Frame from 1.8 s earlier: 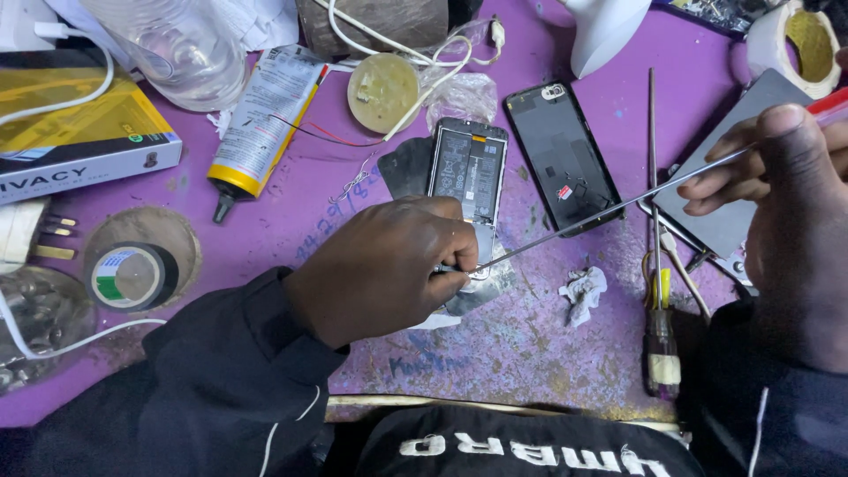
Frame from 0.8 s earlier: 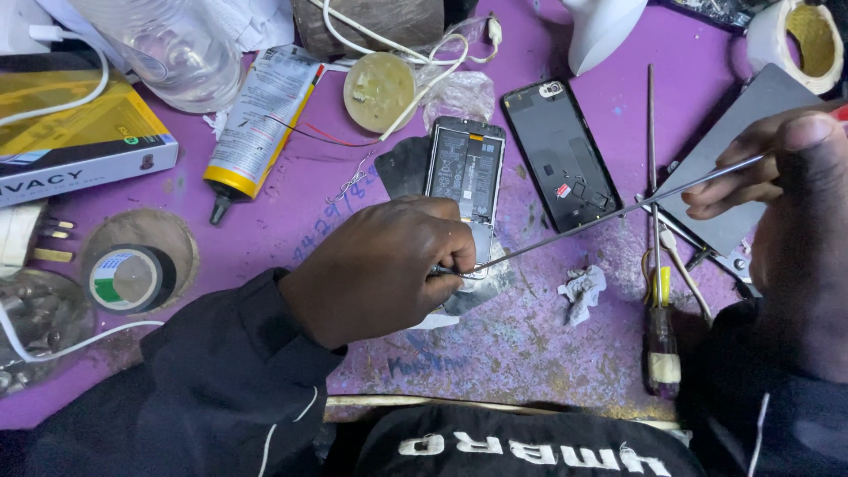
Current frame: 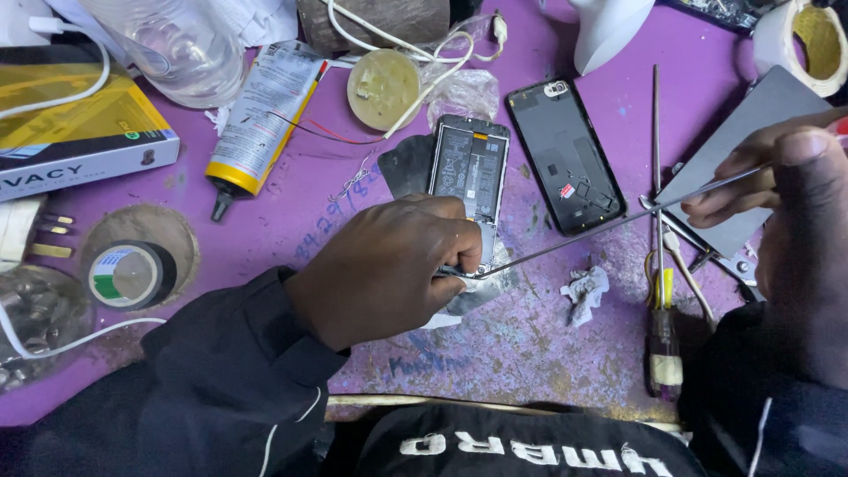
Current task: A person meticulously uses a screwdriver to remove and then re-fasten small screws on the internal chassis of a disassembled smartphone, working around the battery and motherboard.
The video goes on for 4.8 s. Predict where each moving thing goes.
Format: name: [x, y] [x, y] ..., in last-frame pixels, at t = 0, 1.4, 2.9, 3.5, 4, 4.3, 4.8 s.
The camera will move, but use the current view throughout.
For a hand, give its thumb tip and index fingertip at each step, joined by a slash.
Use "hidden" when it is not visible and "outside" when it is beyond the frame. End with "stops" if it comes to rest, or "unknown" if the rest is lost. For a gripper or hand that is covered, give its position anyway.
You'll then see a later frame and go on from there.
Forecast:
long red-handled screwdriver: [678, 201] [674, 205] [761, 197] [705, 237] [660, 224] stops
left hand: [443, 280]/[454, 273] [447, 266]/[457, 270] [443, 268]/[454, 258] [443, 237]/[429, 184] [453, 235]/[427, 181] [448, 221]/[422, 171] [437, 213]/[420, 158]
right hand: [807, 133]/[745, 156] [778, 151]/[719, 169] [764, 158]/[752, 202] [687, 183]/[695, 152] [483, 296]/[477, 295] [481, 288]/[483, 291] [465, 299]/[463, 292]

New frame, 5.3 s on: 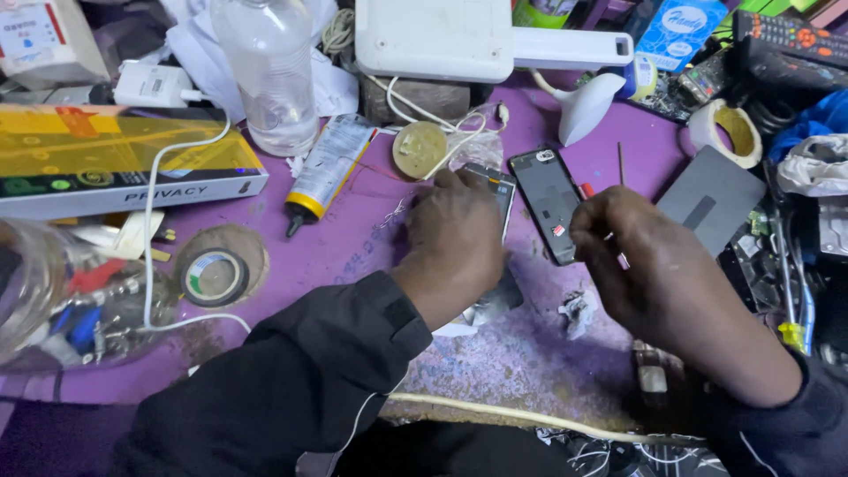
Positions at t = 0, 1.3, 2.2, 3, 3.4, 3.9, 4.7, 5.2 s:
opened smartphone with exposed battery: [496, 207] [544, 156] [550, 206] [540, 204] [538, 207] [534, 209] [538, 222] [531, 232]
left hand: [497, 244]/[460, 187] [529, 184]/[519, 136] [555, 182]/[540, 195] [550, 191]/[536, 189] [546, 193]/[534, 193] [543, 198]/[528, 198] [539, 198]/[532, 201] [536, 211]/[521, 208]
right hand: [572, 245]/[568, 230] [725, 108]/[722, 116] [581, 187]/[581, 182] [568, 206]/[574, 191] [572, 207]/[575, 196] [564, 208]/[569, 195] [563, 207]/[564, 190] [551, 216]/[553, 203]

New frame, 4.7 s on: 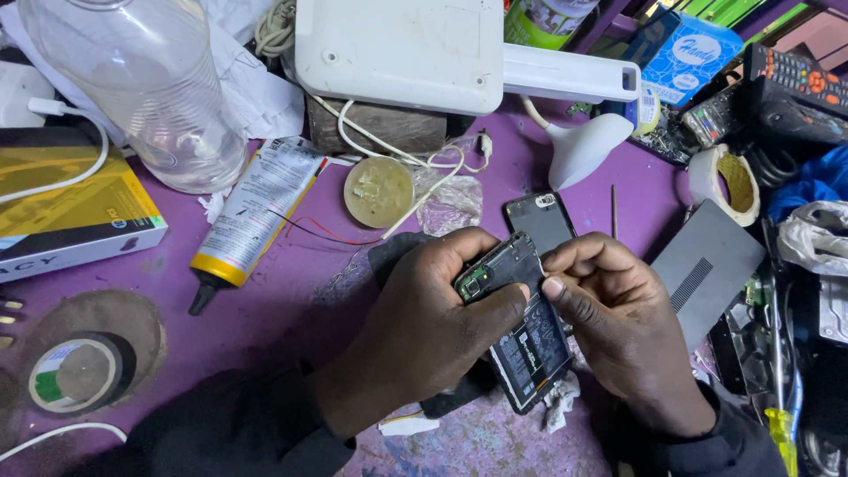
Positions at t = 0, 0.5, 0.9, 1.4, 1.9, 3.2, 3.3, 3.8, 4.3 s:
opened smartphone with exposed battery: [517, 322] [506, 329] [503, 333] [507, 332] [500, 324] [509, 335] [510, 336] [512, 339] [512, 343]
left hand: [520, 292]/[510, 292] [514, 301]/[496, 296] [512, 307]/[492, 296] [508, 302]/[497, 293] [493, 287]/[483, 293] [506, 302]/[500, 293] [515, 303]/[504, 295] [515, 302]/[505, 299] [506, 303]/[505, 297]
right hand: [546, 288]/[550, 266] [531, 294]/[535, 277] [528, 300]/[527, 283] [532, 297]/[525, 284] [520, 308]/[518, 296] [524, 294]/[522, 290] [522, 296]/[528, 287] [521, 296]/[525, 291] [525, 300]/[524, 297]

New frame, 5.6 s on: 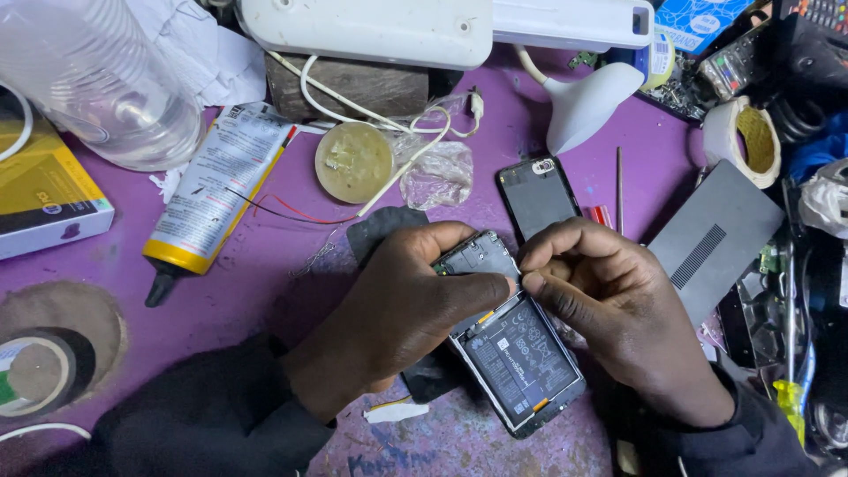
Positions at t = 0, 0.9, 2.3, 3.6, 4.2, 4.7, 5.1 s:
opened smartphone with exposed battery: [509, 334] [503, 330] [521, 238] [549, 238] [515, 256] [535, 242] [542, 253]
left hand: [503, 286]/[499, 281] [496, 280]/[498, 276] [394, 186]/[464, 201] [406, 201]/[488, 248] [464, 231]/[522, 267] [490, 247]/[543, 255] [496, 256]/[498, 282]
right hand: [527, 284]/[529, 269] [535, 290]/[515, 290] [544, 292]/[516, 222] [609, 264]/[571, 203] [551, 293]/[528, 262] [467, 347]/[461, 306] [470, 350]/[469, 332]

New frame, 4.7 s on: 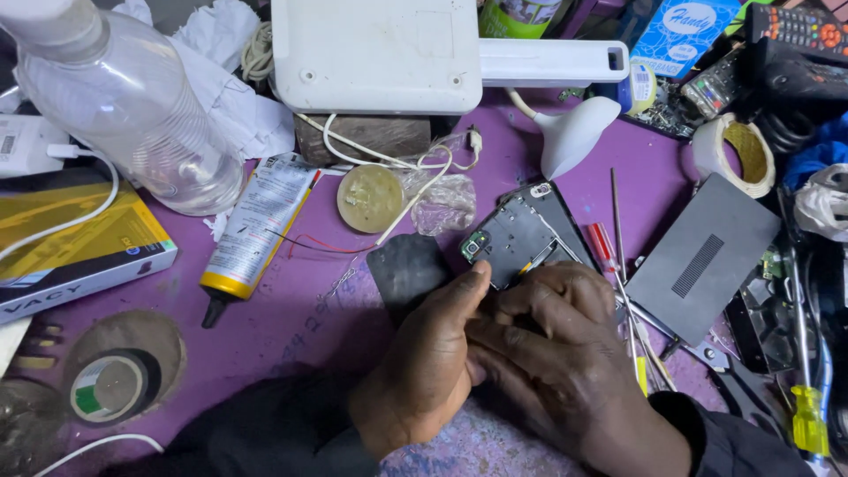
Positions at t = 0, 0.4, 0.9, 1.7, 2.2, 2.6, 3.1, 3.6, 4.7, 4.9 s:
opened smartphone with exposed battery: [529, 262] [535, 272] [521, 296] [525, 312] [530, 313] stops
left hand: [490, 269]/[540, 274] [497, 276]/[500, 300] [526, 294]/[524, 313] [536, 326]/[534, 323] [538, 331]/[544, 315] [539, 332]/[546, 320] [542, 333]/[546, 324] [537, 329]/[540, 331] [538, 331]/[535, 343] [539, 332]/[543, 332]
right hand: [471, 358]/[465, 322] [474, 360]/[473, 345] [574, 267]/[571, 261] [555, 273]/[558, 271] [556, 278]/[560, 270] [562, 286]/[565, 270] [570, 285]/[574, 268] [563, 281]/[565, 269] [563, 282]/[566, 260] [560, 283]/[544, 268]

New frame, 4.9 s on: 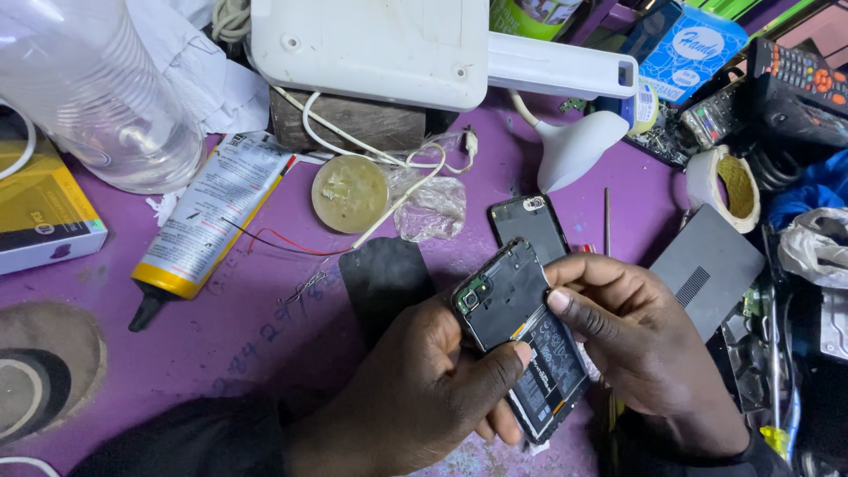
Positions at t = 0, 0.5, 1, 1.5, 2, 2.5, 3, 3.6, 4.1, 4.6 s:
opened smartphone with exposed battery: [521, 338] [512, 354] [490, 371] [491, 380] [496, 379] [498, 384] stops
left hand: [531, 352]/[533, 352] [501, 304]/[491, 294] [479, 325]/[487, 304] [500, 333]/[490, 311] [487, 334]/[483, 316] [504, 331]/[487, 320] [507, 330]/[486, 321] [492, 335]/[492, 317] [498, 328]/[492, 319] [490, 326]/[488, 317]
right hand: [552, 301]/[536, 283] [525, 312]/[511, 311] [499, 325]/[492, 306] [504, 333]/[498, 310] [508, 323]/[500, 314] [501, 327]/[505, 326] [501, 330]/[504, 323] [498, 341]/[494, 321] [496, 334]/[496, 327] [500, 336]/[502, 321]

